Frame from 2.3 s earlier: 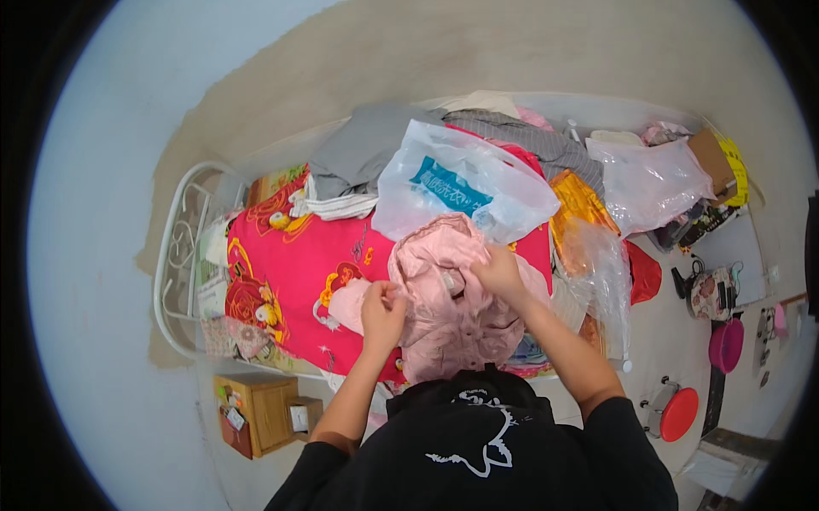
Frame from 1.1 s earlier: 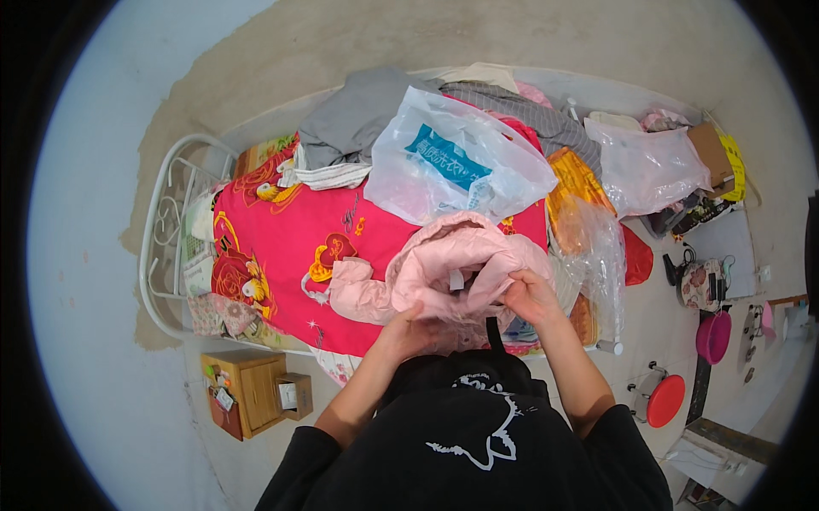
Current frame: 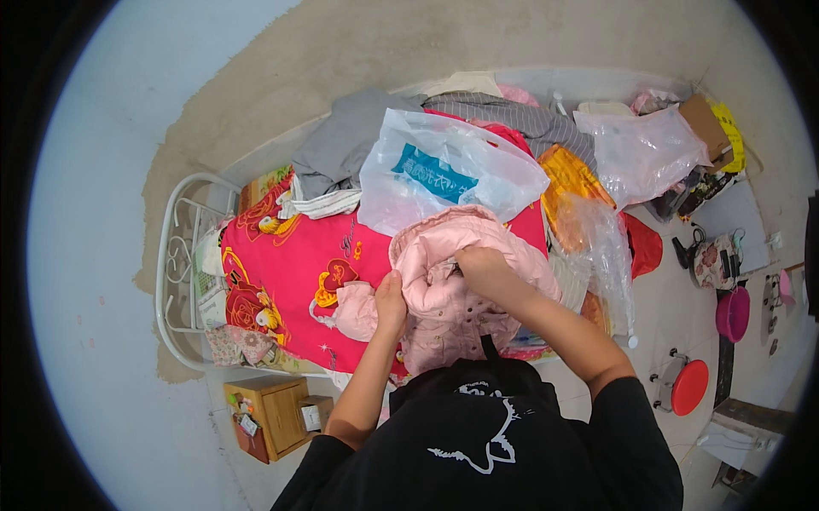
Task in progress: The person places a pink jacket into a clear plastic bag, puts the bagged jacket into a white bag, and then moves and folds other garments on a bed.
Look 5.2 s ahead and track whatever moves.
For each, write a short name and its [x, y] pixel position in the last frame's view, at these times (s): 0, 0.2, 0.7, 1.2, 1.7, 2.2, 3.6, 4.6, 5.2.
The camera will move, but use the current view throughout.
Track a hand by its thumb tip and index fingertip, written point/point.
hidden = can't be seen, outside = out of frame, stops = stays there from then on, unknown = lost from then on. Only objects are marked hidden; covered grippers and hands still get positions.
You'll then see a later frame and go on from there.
pink hooded jacket: [454, 287] [452, 291] [458, 270] [472, 273] [444, 280] [470, 297] [461, 285] [388, 291] [408, 260]
thin wire hanger: hidden hidden [459, 223] [500, 229] [543, 237] [527, 268] [509, 264] [313, 243] hidden
left hand: [394, 273]/[408, 270] [387, 267]/[399, 264] [404, 308]/[400, 284] [417, 324]/[401, 304] [341, 271]/[349, 267] [431, 313]/[433, 286] [417, 309]/[417, 302] [299, 291]/[295, 273] [345, 282]/[332, 268]
right hand: [462, 267]/[461, 263] [459, 263]/[461, 264] [456, 201]/[469, 206] [504, 199]/[518, 211] [557, 234]/[586, 239] [549, 242]/[574, 249] [521, 209]/[516, 199] [439, 264]/[443, 261] [461, 241]/[464, 235]

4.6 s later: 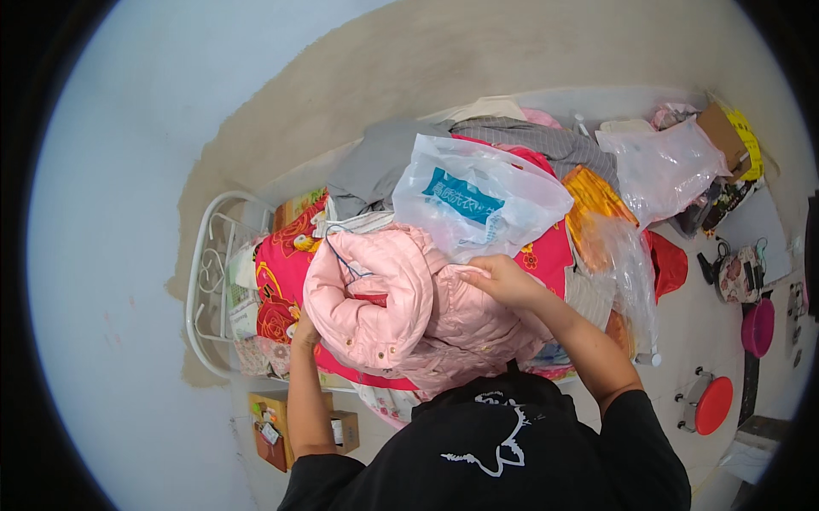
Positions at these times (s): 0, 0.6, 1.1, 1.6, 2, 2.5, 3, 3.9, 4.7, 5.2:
pink hooded jacket: [416, 309] [438, 280] [444, 281] [441, 289] [441, 278] [433, 283] stops
clear plastic bag: [622, 278] [622, 278] [622, 278] [622, 278] [622, 278] [625, 269] [590, 286] [490, 357] [677, 293] [502, 428]
left hand: [331, 303]/[327, 287] [375, 299]/[362, 286] [374, 346]/[360, 344] [367, 351]/[348, 345] [437, 325]/[429, 302] [496, 311]/[497, 289] [545, 284]/[546, 285] [478, 407]/[433, 376] [583, 348]/[587, 311] [404, 442]/[401, 438]
right hand: [463, 278]/[467, 277] [487, 262]/[489, 256] [505, 291]/[513, 284] [528, 292]/[532, 294] [569, 299]/[574, 298] [616, 312]/[623, 299] [572, 334]/[572, 324] [536, 360]/[543, 350] [751, 352]/[772, 341] [577, 377]/[572, 379]

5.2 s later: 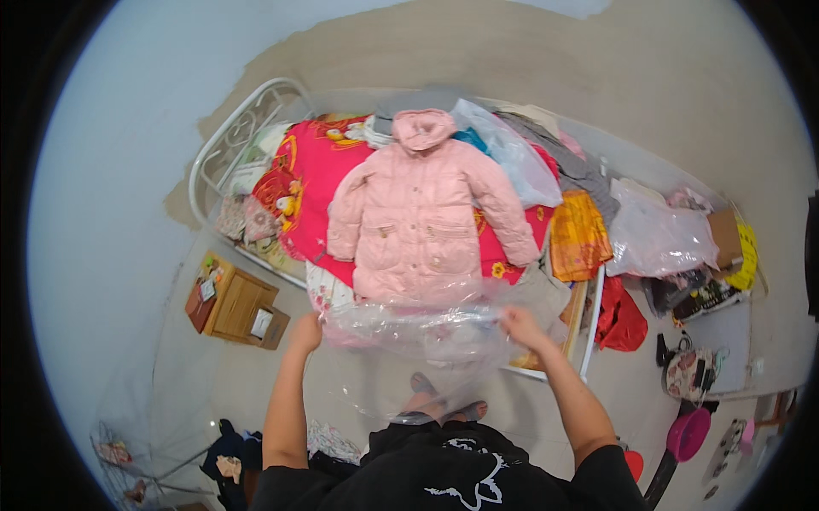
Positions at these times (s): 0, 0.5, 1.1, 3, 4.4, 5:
clear plastic bag: [412, 347] [330, 250] [336, 241] [415, 308] [392, 263] [343, 158]
left hand: [320, 321]/[319, 318] [177, 250]/[180, 254] [241, 349]/[227, 339] [352, 335]/[333, 323] [390, 277]/[387, 272] [350, 168]/[334, 141]
right hand: [499, 320]/[494, 323] [457, 111]/[457, 109] [457, 208]/[457, 197] [494, 252]/[491, 248] [410, 231]/[412, 231] [364, 94]/[350, 93]

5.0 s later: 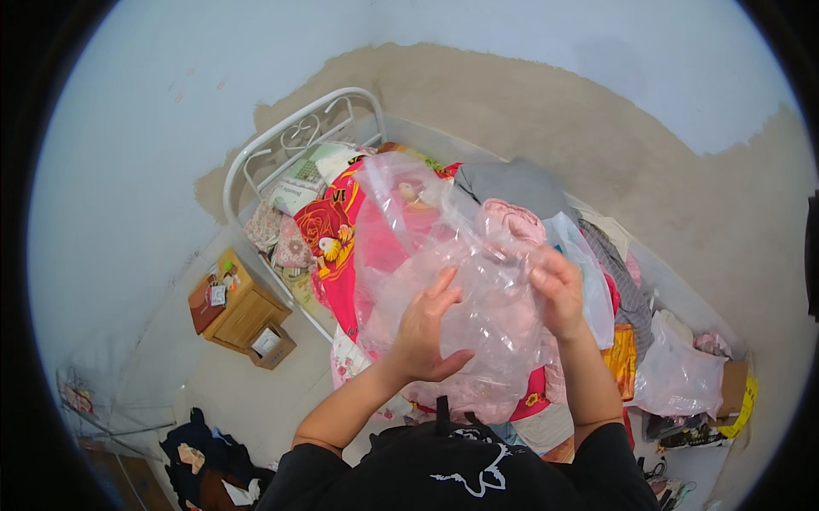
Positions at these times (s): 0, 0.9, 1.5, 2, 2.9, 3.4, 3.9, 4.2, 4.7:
pink hooded jacket: [493, 300] [493, 300] [489, 308] [484, 315] [480, 326] [491, 327] [491, 355] [501, 365] [518, 372]
clear plastic bag: [448, 281] [419, 328] [431, 305] [421, 310] [417, 325] [426, 315] [436, 265] [446, 253] [441, 259]
thin wire hanger: hidden hidden hidden hidden hidden hidden hidden [524, 348] [536, 368]
left hand: [474, 349]/[466, 306] [429, 376]/[413, 333] [415, 286]/[398, 262] [434, 376]/[434, 344] [433, 414]/[432, 375] [446, 332]/[444, 336] [453, 185]/[454, 190] [499, 246]/[495, 230] [418, 316]/[417, 311]
right hand: [534, 272]/[514, 255] [469, 346]/[475, 343] [525, 271]/[530, 268] [533, 293]/[549, 283] [527, 285]/[536, 290] [544, 304]/[551, 317] [563, 366]/[568, 368] [568, 386]/[573, 387] [584, 392]/[590, 393]

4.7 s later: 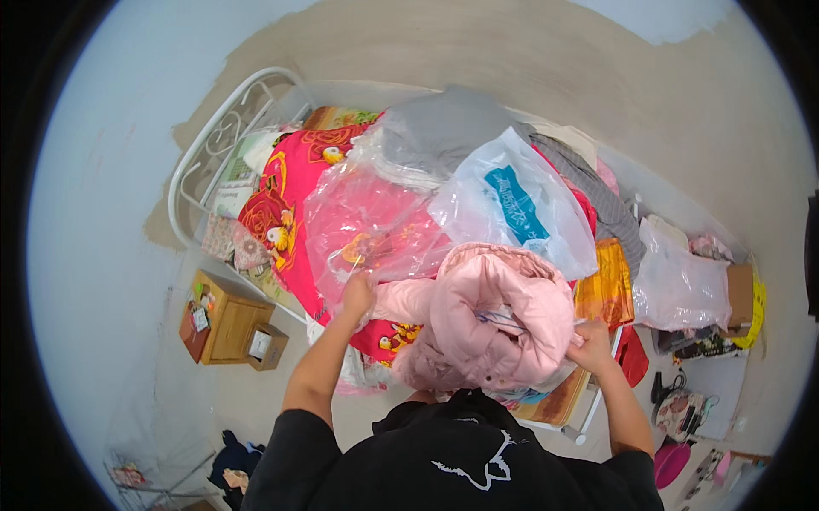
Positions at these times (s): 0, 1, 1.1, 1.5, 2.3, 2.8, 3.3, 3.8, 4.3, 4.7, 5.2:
pink hooded jacket: [486, 322] [444, 319] [441, 319] [445, 322] [428, 323] [437, 324] [437, 324] [431, 320] [427, 322] [440, 330] [432, 324]
clear plastic bag: [377, 217] [350, 233] [355, 246] [358, 250] [363, 256] [380, 256] [383, 267] [370, 299] [387, 304] [372, 292] [381, 284]
thin wire hanger: [499, 319] [376, 263] [380, 261] hidden hidden hidden hidden hidden hidden hidden hidden
left hand: [371, 284]/[369, 279] [391, 296]/[397, 285] [410, 339]/[418, 329] [389, 293]/[381, 276] [386, 308]/[383, 287] [408, 302]/[400, 276] [409, 312]/[408, 303] [363, 322]/[363, 314] [332, 310]/[319, 302] [419, 302]/[410, 269] [375, 280]/[375, 266]
right hand: [561, 339]/[569, 339] [461, 283]/[477, 284] [461, 280]/[478, 283] [475, 283]/[482, 287] [470, 286]/[476, 291] [481, 293]/[486, 300] [467, 282]/[475, 284] [481, 286]/[480, 279] [483, 292]/[479, 285] [478, 291]/[475, 288] [482, 295]/[480, 294]

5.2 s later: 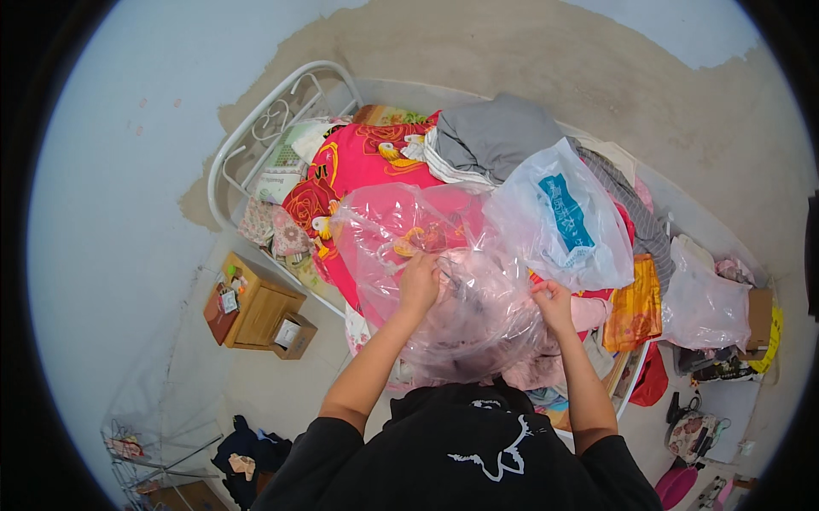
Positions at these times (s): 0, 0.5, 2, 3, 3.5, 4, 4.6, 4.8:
pink hooded jacket: [484, 319] hidden [504, 319] [488, 336] [515, 313] [520, 292] [513, 294] [505, 312]
clear plastic bag: [442, 275] [444, 278] [480, 299] [479, 300] [520, 277] [503, 274] [490, 278] [481, 285]
thin wire hanger: hidden hidden [453, 261] [480, 290] [551, 255] [606, 208] [531, 220] [505, 243]
left hand: [436, 271]/[437, 256] [441, 273]/[441, 261] [457, 269]/[463, 259] [465, 289]/[473, 271] [440, 313]/[437, 317] [418, 348]/[413, 350] [447, 273]/[434, 242] [501, 246]/[499, 227]

